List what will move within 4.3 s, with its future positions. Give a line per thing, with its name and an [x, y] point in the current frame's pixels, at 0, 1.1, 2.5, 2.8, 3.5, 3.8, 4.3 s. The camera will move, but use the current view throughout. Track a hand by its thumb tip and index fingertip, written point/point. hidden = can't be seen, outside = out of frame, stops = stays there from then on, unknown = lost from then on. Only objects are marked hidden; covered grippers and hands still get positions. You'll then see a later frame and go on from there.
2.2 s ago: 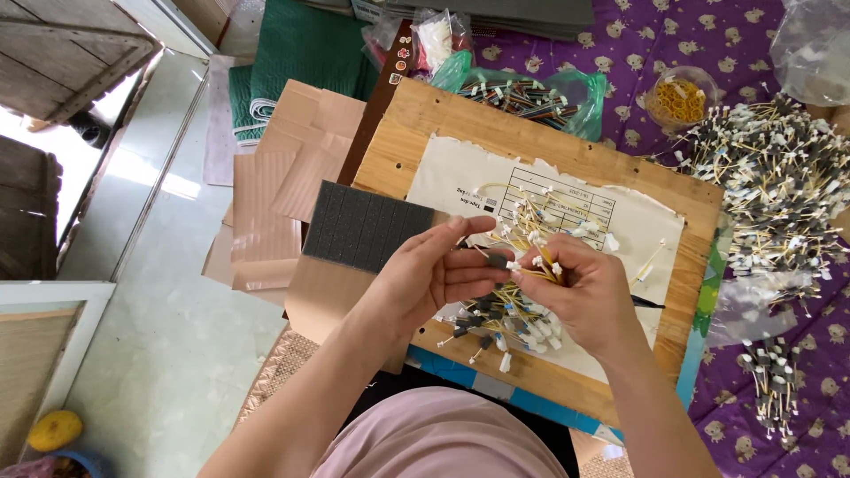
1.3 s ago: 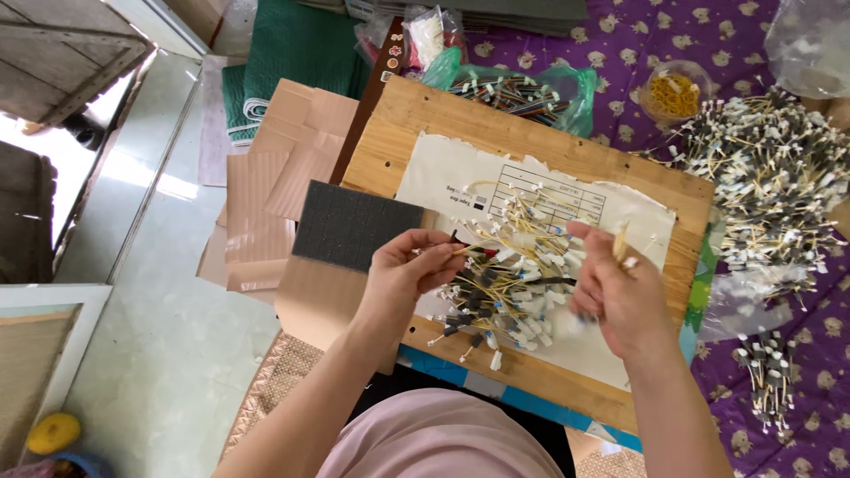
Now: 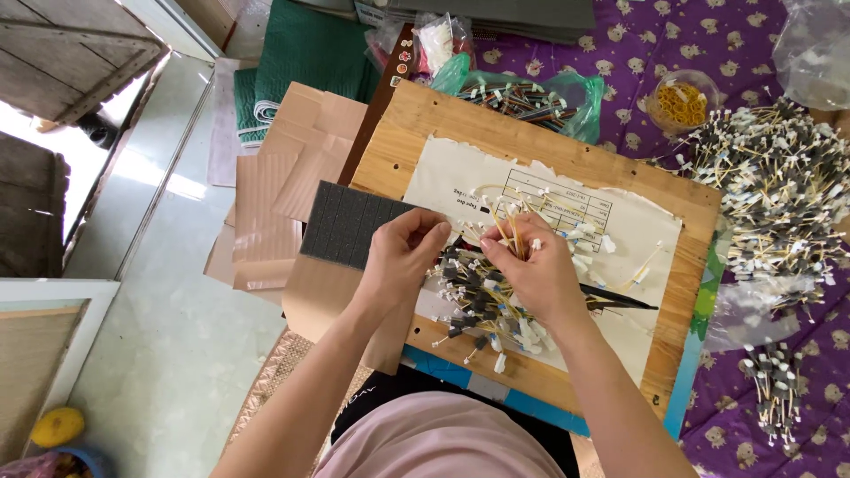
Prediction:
bunch of yellow wires with white connectors: [513, 236] [518, 247] [518, 250] [521, 249] [547, 275] [550, 281] [539, 276]
small dark foam piece: hidden [415, 252] [482, 262] [466, 273] [482, 275] stops
left hand: [445, 229]/[448, 231] [419, 272]/[411, 232] [481, 254]/[468, 264] [470, 264]/[467, 278] [495, 289]/[489, 248] [461, 257]/[484, 260] [478, 266]/[488, 250]
right hand: [486, 243]/[488, 239] [494, 263]/[496, 251] [492, 267]/[492, 251] [497, 260]/[501, 252] [501, 288]/[504, 281] [509, 288]/[508, 280] [502, 288]/[501, 287]

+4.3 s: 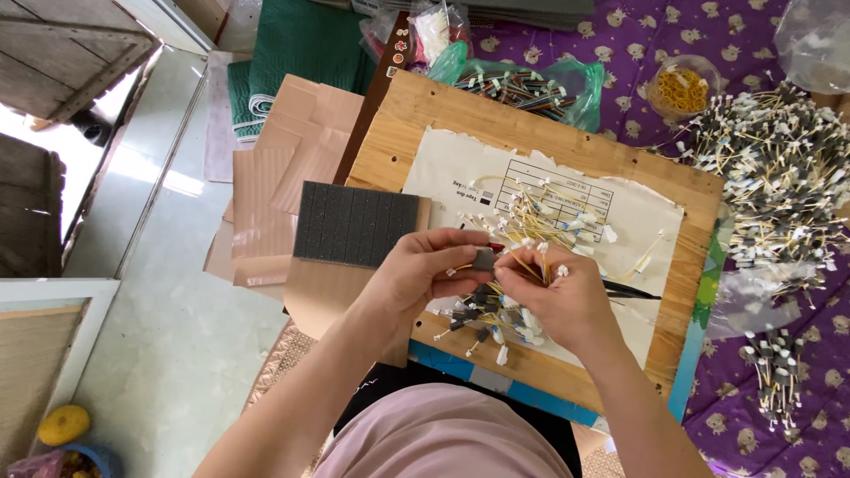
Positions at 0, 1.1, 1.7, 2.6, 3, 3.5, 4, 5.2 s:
bunch of yellow wires with white connectors: [538, 263] [546, 258] [501, 249] [509, 238] [509, 237] [517, 239] [518, 240] [539, 247]
small dark foam piece: hidden hidden hidden hidden [410, 213] [435, 222] [475, 249] [473, 240]
left hand: [476, 254]/[486, 238] [485, 279]/[487, 240] [474, 249]/[474, 229] [411, 223]/[420, 207] [409, 225]/[411, 203] [425, 237]/[416, 235] [471, 256]/[464, 255] [444, 218]/[481, 236]
right hand: [501, 276]/[500, 274] [509, 258]/[494, 265] [486, 257]/[481, 262] [481, 245]/[483, 240] [484, 247]/[486, 234] [490, 251]/[489, 232] [488, 251]/[486, 233] [493, 264]/[498, 257]

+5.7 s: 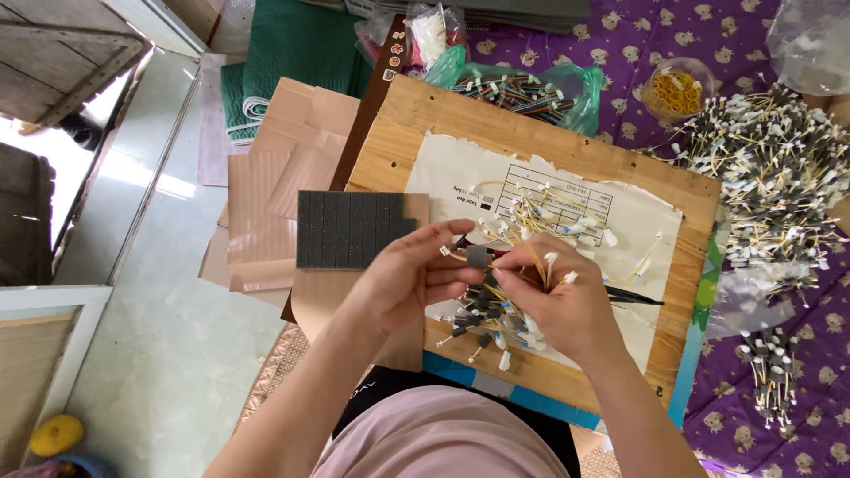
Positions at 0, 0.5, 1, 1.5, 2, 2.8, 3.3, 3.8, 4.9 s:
bunch of yellow wires with white connectors: [542, 266] [536, 256] [611, 276] [593, 287] [497, 265] [507, 251] [512, 254] [509, 251] [543, 272]
small dark foam piece: hidden hidden hidden hidden hidden hidden [413, 220] [477, 259] [487, 268]
left hand: [449, 237]/[470, 226] [476, 290]/[476, 217] [469, 272]/[467, 258] [481, 262]/[472, 256] [481, 242]/[481, 222] [408, 246]/[411, 220] [410, 237]/[397, 225] [468, 263]/[462, 267] [492, 282]/[497, 247]
right hand: [497, 277]/[498, 266] [488, 277]/[493, 276] [623, 239]/[578, 224] [593, 240]/[568, 224] [471, 265]/[465, 273] [486, 264]/[489, 248] [491, 264]/[486, 249] [492, 263]/[485, 252] [505, 266]/[505, 266]

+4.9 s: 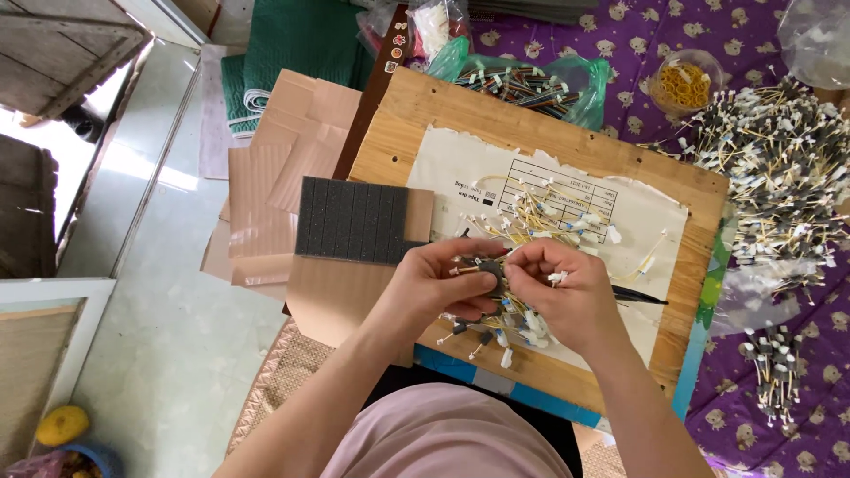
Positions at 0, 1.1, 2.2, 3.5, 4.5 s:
dark foam sheet on tan backing: [359, 263] [359, 263] [359, 263] [346, 249] [353, 255]
bunch of yellow wires with white connectors: [547, 275] [625, 262] [501, 232] [515, 251] [517, 253]
small dark foam piece: hidden hidden hidden [407, 259] [483, 258]
left hand: [494, 285]/[501, 249] [483, 267]/[481, 257] [461, 220]/[456, 226] [413, 304]/[398, 295] [476, 254]/[469, 262]
right hand: [508, 269]/[508, 269] [619, 216]/[591, 218] [491, 240]/[489, 232] [502, 267]/[496, 252] [497, 262]/[494, 252]

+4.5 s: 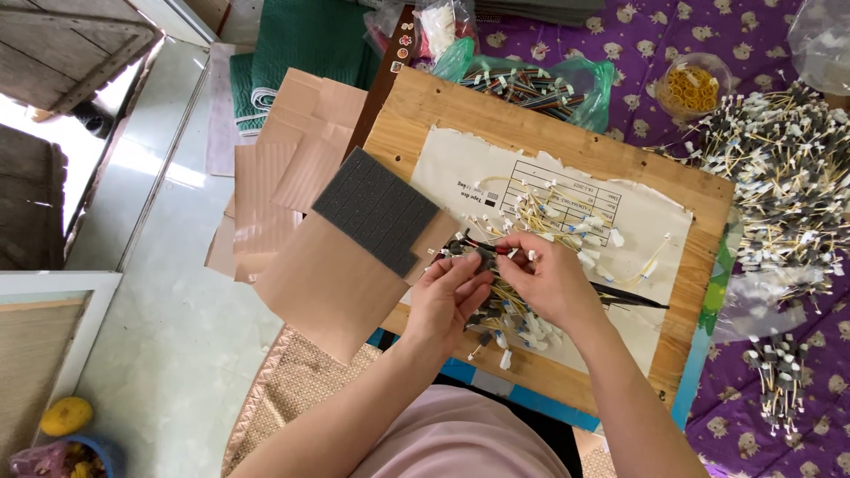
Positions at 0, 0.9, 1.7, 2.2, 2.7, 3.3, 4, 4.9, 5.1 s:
bunch of yellow wires with white connectors: [518, 255] [542, 292] [556, 300] [547, 273] [482, 240] [492, 232] [491, 249] stops
small dark foam piece: [483, 259] [493, 285] [494, 301] hidden hidden hidden hidden hidden hidden
left hand: [477, 255]/[469, 263] [489, 294]/[501, 257] [501, 324]/[507, 253] [516, 292]/[509, 268] [478, 254]/[480, 241] [430, 244]/[431, 240] [411, 277]/[414, 261] [469, 264]/[463, 266] [476, 266]/[467, 268]
right hand: [498, 263]/[495, 253] [505, 285]/[505, 285] [504, 306]/[508, 312] [542, 284]/[532, 275] [480, 246]/[468, 229] [486, 255]/[489, 234] [493, 269]/[490, 251] [500, 263]/[487, 245] [499, 262]/[487, 246]

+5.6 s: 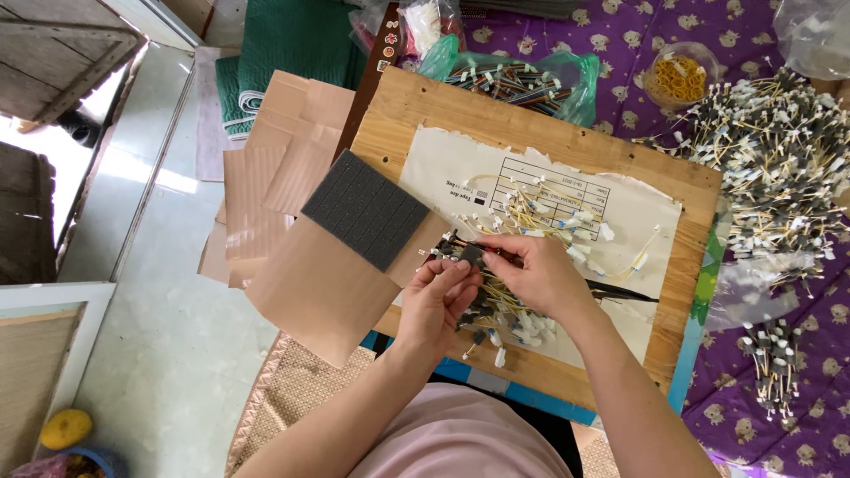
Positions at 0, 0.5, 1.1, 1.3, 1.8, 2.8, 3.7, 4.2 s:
bunch of yellow wires with white connectors: [481, 248] [484, 249] [487, 276] [490, 282] [484, 279] hidden hidden hidden
small dark foam piece: [471, 255] [475, 255] [479, 273] [479, 277] hidden hidden hidden hidden
small dark foam piece: hidden hidden hidden hidden hidden hidden [414, 201] [474, 256]
left hand: [467, 263]/[457, 267] [469, 259]/[483, 297] [477, 278]/[475, 238] [441, 241]/[470, 221] [480, 295]/[482, 254] [413, 230]/[426, 209] [416, 232]/[406, 209] [468, 261]/[458, 268]
right hand: [489, 262]/[475, 244] [486, 252]/[484, 249] [499, 285]/[493, 284] [499, 288]/[494, 289] [490, 302]/[486, 300] [551, 198]/[541, 189] [485, 262]/[477, 241] [489, 263]/[475, 246]

